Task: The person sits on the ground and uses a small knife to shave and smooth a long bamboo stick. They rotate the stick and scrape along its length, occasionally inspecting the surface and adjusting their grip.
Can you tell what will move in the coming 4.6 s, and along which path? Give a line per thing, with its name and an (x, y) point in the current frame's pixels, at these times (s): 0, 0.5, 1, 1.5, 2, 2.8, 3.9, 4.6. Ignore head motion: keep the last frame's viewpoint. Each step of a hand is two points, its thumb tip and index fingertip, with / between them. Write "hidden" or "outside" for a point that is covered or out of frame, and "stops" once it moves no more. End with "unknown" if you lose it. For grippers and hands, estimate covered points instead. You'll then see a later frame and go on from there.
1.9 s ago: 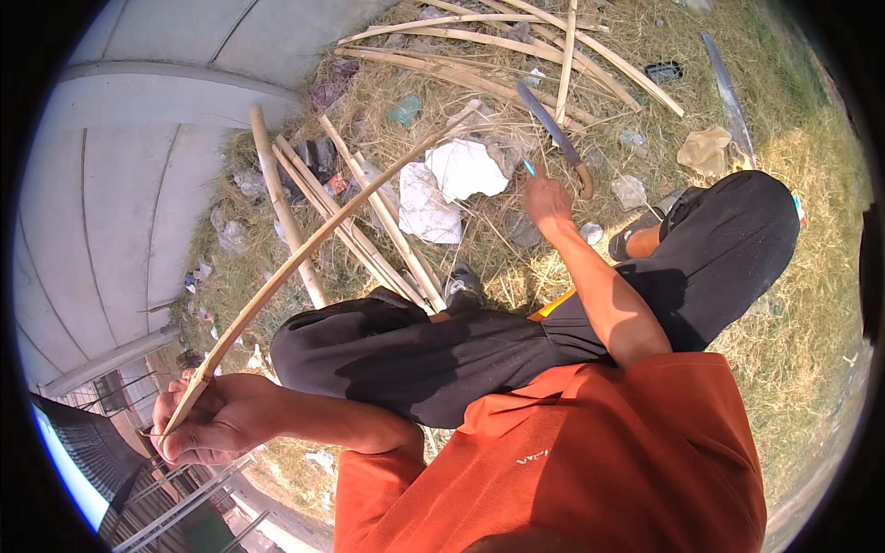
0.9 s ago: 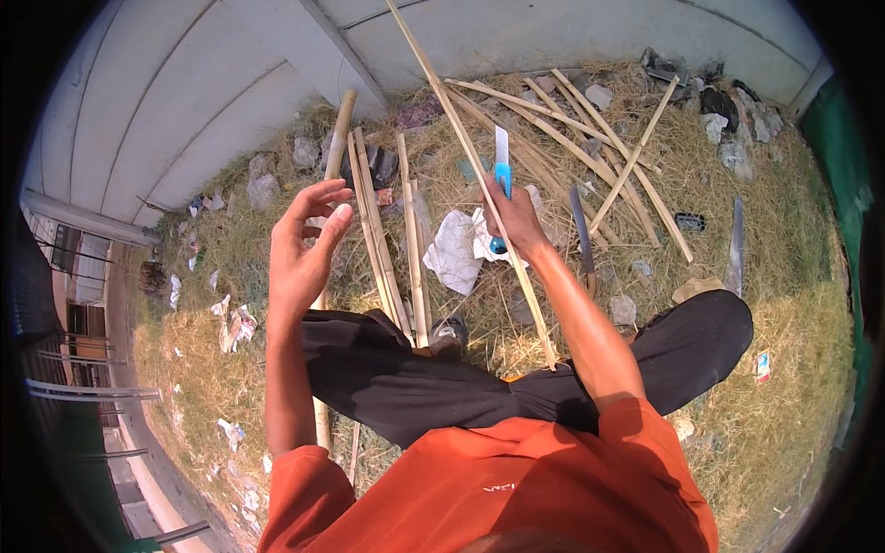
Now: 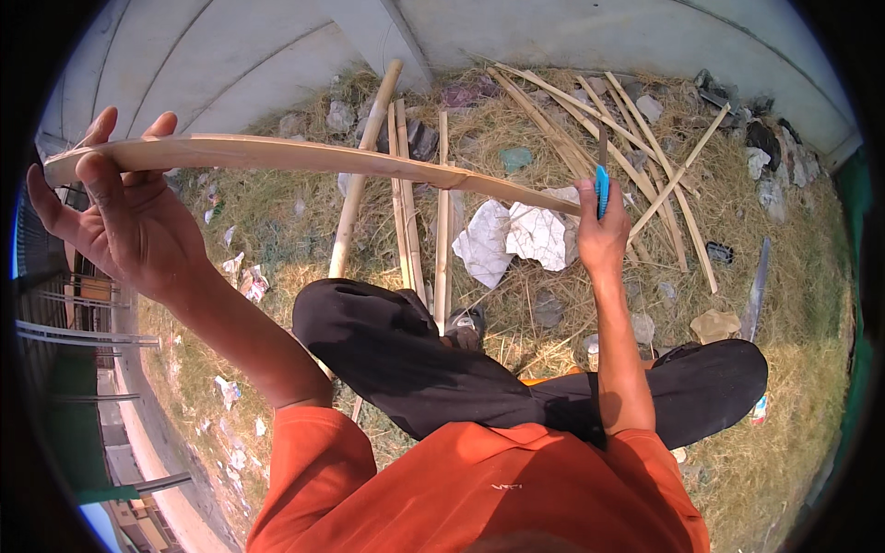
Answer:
long flat bamboo strip: (394, 167) (370, 182) (447, 213) (452, 209) (461, 210) (462, 215) (475, 200) (475, 204)
blue utility knife: (602, 187) (533, 211) (490, 271) (424, 262) (456, 258) (446, 263) (484, 232) (450, 252)
left hand: (94, 178)/(69, 145) (109, 330)/(67, 326) (393, 235)/(379, 210) (391, 247)/(370, 238) (399, 246)/(390, 239) (398, 249)/(392, 242) (416, 234)/(401, 221) (424, 234)/(411, 220)
right hand: (587, 186)/(588, 189) (528, 243)/(520, 233) (492, 294)/(492, 287) (440, 290)/(452, 278) (475, 284)/(482, 277) (469, 287)/(481, 278) (483, 259)/(495, 248) (477, 270)/(488, 262)

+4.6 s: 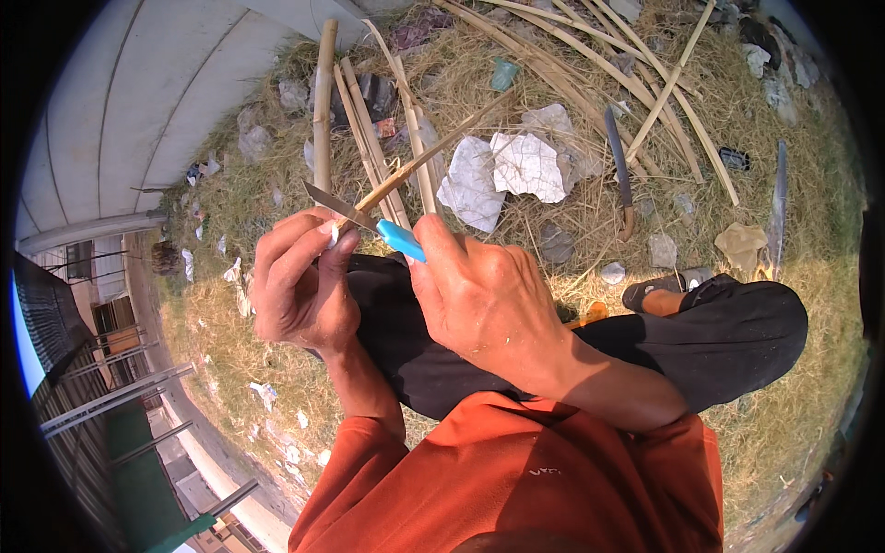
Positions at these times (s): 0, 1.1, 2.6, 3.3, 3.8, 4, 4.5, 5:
long flat bamboo strip: (405, 171) (415, 168) (358, 93) (343, 104) (321, 129) (322, 126) (333, 117) (326, 124)
blue utility knife: (396, 236) (501, 147) (419, 138) (391, 135) (500, 164) (440, 141) (406, 137) (411, 137)
left hand: (353, 228)/(323, 223) (334, 235)/(309, 230) (132, 77)/(199, 81) (131, 108)/(188, 110) (125, 133)/(184, 123) (126, 138)/(179, 136) (123, 135)/(172, 133) (128, 151)/(173, 162)
right hand: (435, 249)/(447, 236) (513, 174)/(516, 172) (425, 162)/(435, 150) (422, 154)/(428, 144) (501, 172)/(509, 171) (445, 168)/(454, 157) (422, 156)/(431, 149) (418, 156)/(423, 147)

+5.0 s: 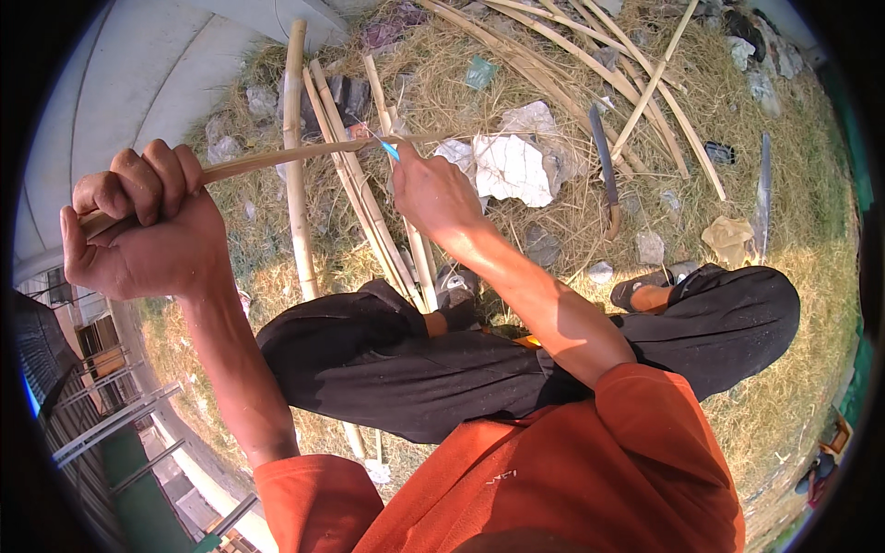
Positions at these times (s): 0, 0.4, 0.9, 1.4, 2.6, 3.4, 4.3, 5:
long flat bamboo strip: (297, 153) (290, 167) (288, 155) (189, 242) (272, 254) (298, 295) (261, 263) (305, 235)
blue utility knife: (390, 149) (392, 155) (422, 144) (395, 182) (396, 240) (441, 239) (475, 248) (518, 190)
left hand: (74, 216)/(124, 221) (78, 216)/(122, 208) (71, 198)/(121, 152) unknown
right hand: (399, 171)/(404, 160) (410, 177)/(417, 170) (438, 162)/(440, 154) (411, 201)/(416, 192) (405, 266)/(412, 250) (446, 261)/(455, 252) (480, 258)/(489, 255) (519, 211)/(525, 210)

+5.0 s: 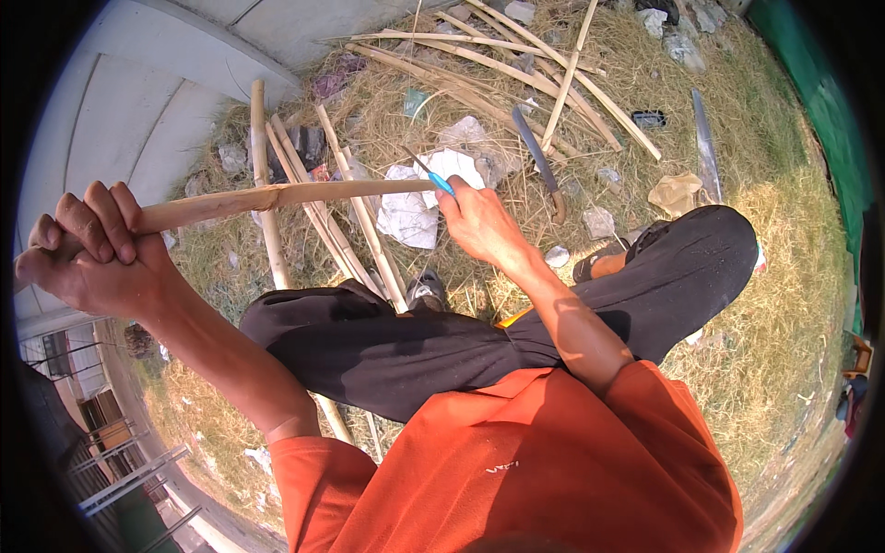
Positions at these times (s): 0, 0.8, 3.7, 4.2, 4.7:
long flat bamboo strip: (263, 198) (276, 214) hidden hidden (275, 219)
blue utility knife: (438, 181) (417, 201) (442, 194) (447, 189) (439, 190)
right hand: (440, 196)/(450, 198) (426, 214)/(430, 201) (453, 209)/(455, 206) (457, 203)/(459, 201) (449, 204)/(454, 203)

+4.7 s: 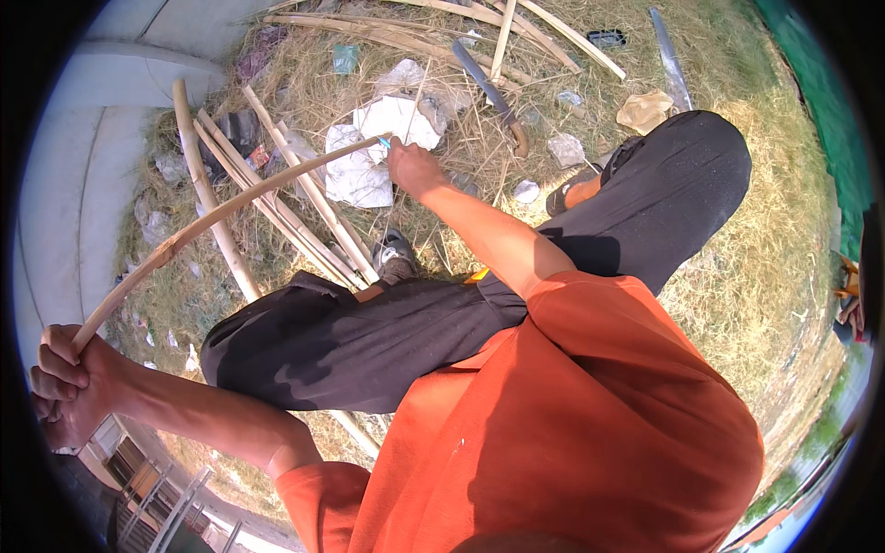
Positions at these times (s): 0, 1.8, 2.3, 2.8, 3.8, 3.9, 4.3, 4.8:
blue utility knife: (386, 142) (403, 126) (397, 125) (392, 126) (398, 127) (399, 126) (417, 126) (374, 137)
right hand: (399, 155)/(404, 153) (411, 134)/(417, 136) (405, 134)/(411, 135) (404, 135)/(408, 132) (403, 135)/(412, 136) (407, 135)/(415, 136) (418, 137)/(429, 144) (382, 146)/(393, 149)

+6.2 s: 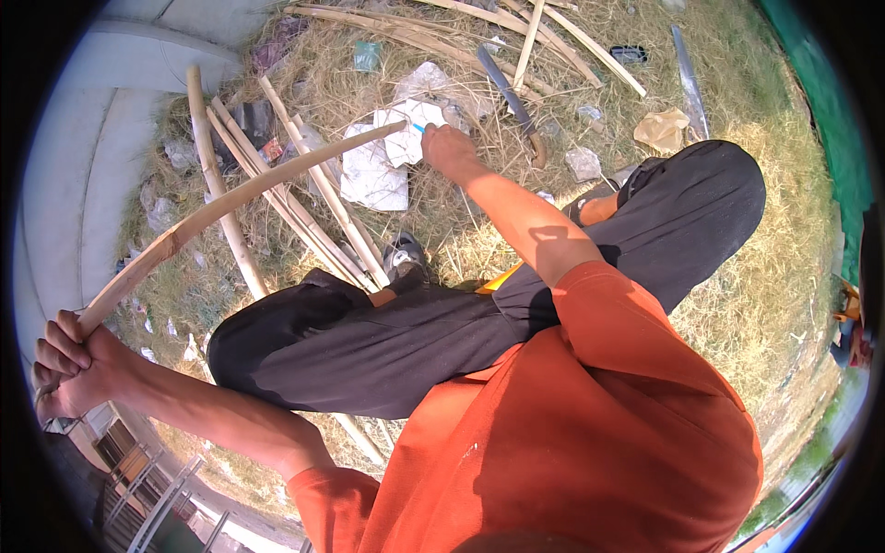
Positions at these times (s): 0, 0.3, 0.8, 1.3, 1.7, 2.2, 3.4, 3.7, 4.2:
long flat bamboo strip: (210, 213) (211, 217) (190, 233) (159, 270) (161, 283) (161, 284) (194, 264) (196, 260) (198, 253)
blue utility knife: (418, 127) (418, 131) (404, 135) (260, 240) (317, 198) (293, 205) (332, 180) (351, 161) (369, 166)
right hand: (422, 141)/(428, 140) (429, 140)/(432, 139) (400, 148)/(413, 159) (284, 261)/(295, 243) (330, 225)/(342, 212) (303, 237)/(319, 220) (356, 199)/(368, 188) (373, 181)/(385, 169) (397, 189)/(380, 149)

